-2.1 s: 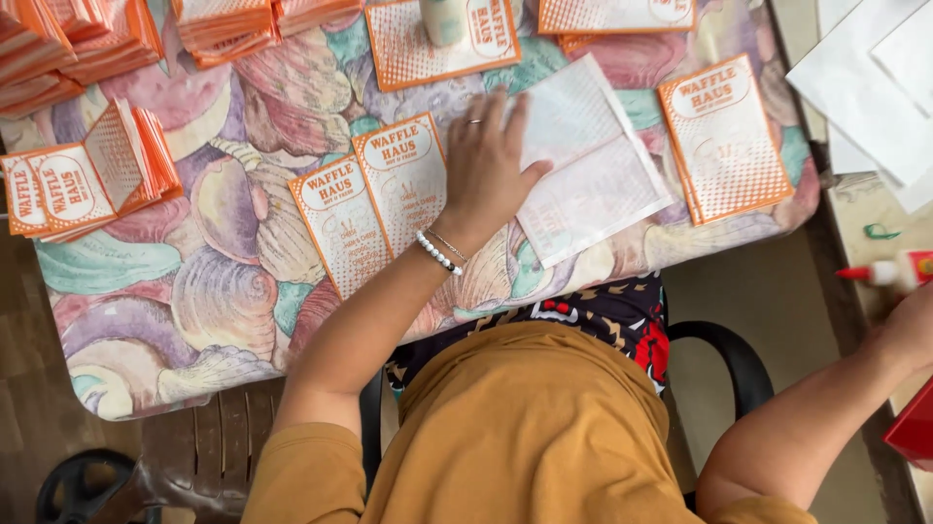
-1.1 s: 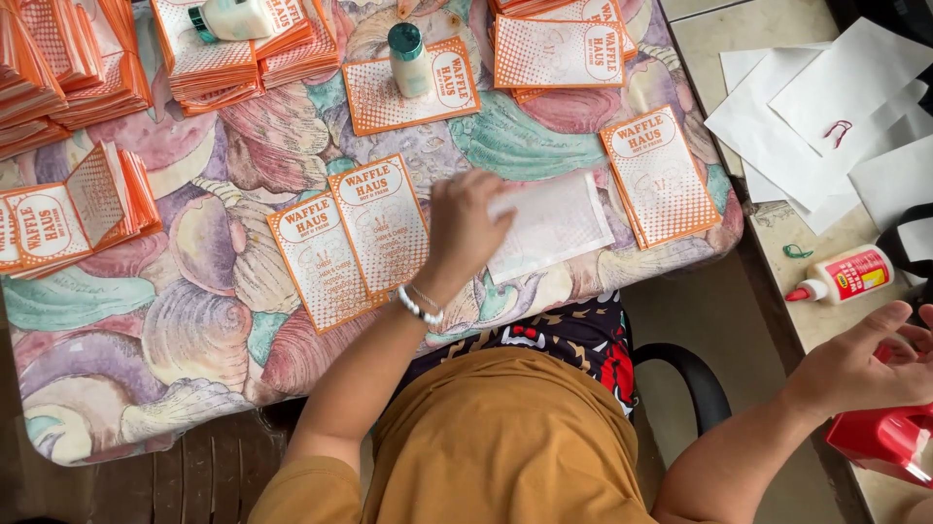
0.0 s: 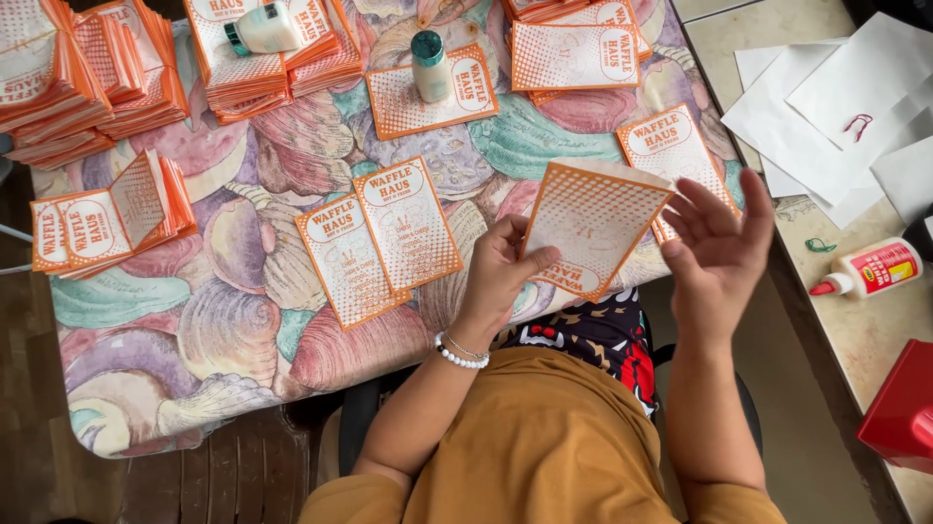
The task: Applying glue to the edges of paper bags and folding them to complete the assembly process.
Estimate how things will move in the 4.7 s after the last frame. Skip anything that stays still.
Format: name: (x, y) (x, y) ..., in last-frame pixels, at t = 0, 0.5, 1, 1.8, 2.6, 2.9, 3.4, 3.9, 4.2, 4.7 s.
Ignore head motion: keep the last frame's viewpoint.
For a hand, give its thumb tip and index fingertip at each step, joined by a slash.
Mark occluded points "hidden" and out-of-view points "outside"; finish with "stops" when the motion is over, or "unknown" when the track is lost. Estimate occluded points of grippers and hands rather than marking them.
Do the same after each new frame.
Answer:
orange and white Waffle Haus paper bag: (595, 229) (597, 266) (587, 282) (580, 273) (576, 261) (577, 280) (558, 266) (580, 257) (580, 242) (591, 251)
left hand: (558, 254)/(540, 236) (576, 265)/(566, 229) (554, 247)/(564, 235) (549, 246)/(558, 242) (563, 262)/(570, 253) (570, 263)/(581, 257) (508, 234)/(517, 228) (538, 233)/(532, 227) (497, 225)/(489, 217) (520, 231)/(515, 224)
right hand: (666, 240)/(745, 176) (630, 243)/(725, 195) (630, 249)/(705, 208) (617, 245)/(647, 240) (581, 245)/(592, 249) (592, 252)/(599, 258) (592, 277)/(626, 178) (627, 265)/(701, 155) (642, 225)/(727, 164) (677, 219)/(774, 165)

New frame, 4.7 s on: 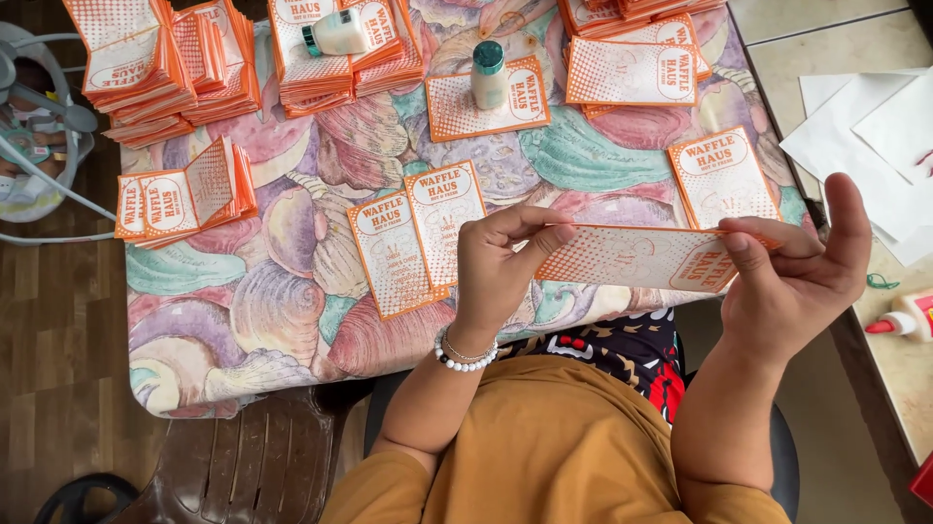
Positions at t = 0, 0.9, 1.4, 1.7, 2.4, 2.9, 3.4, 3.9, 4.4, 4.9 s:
orange and white Waffle Haus paper bag: (639, 258) (649, 262) (601, 242) (573, 222) (542, 231) (591, 197) (727, 178) stops
orange and white Waffle Haus paper bag: (449, 221) (449, 221) (449, 221) (449, 221) (449, 221) (449, 221) (453, 222) (464, 221) (576, 227) (579, 218)
left hand: (571, 230)/(567, 223) (567, 229)/(563, 224) (564, 201)/(569, 202) (518, 186)/(522, 188) (492, 198)/(494, 199) (525, 221)/(527, 220) (498, 276)/(484, 249) (495, 256)/(492, 249) (581, 266)/(571, 237) (589, 256)/(571, 235)
right hand: (732, 232)/(843, 184) (731, 233)/(828, 185) (577, 202)/(584, 207) (700, 190)/(700, 200) (610, 197)/(611, 200) (598, 219)/(616, 186) (764, 170)/(817, 122) (545, 230)/(555, 206) (594, 217)/(619, 195) (587, 234)/(626, 189)

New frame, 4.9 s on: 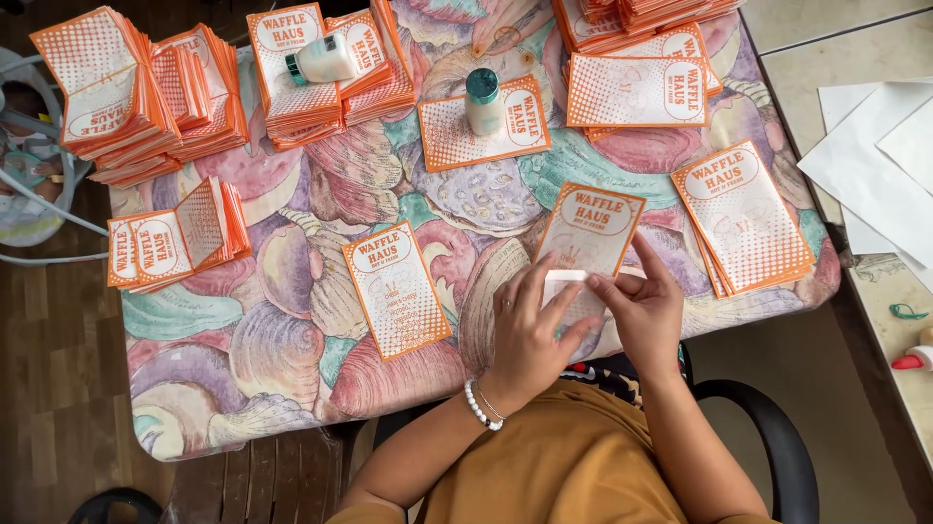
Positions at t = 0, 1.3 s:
left hand: (598, 316)/(578, 291) (568, 287)/(590, 254)
right hand: (595, 280)/(635, 231) (882, 247)/(914, 251)

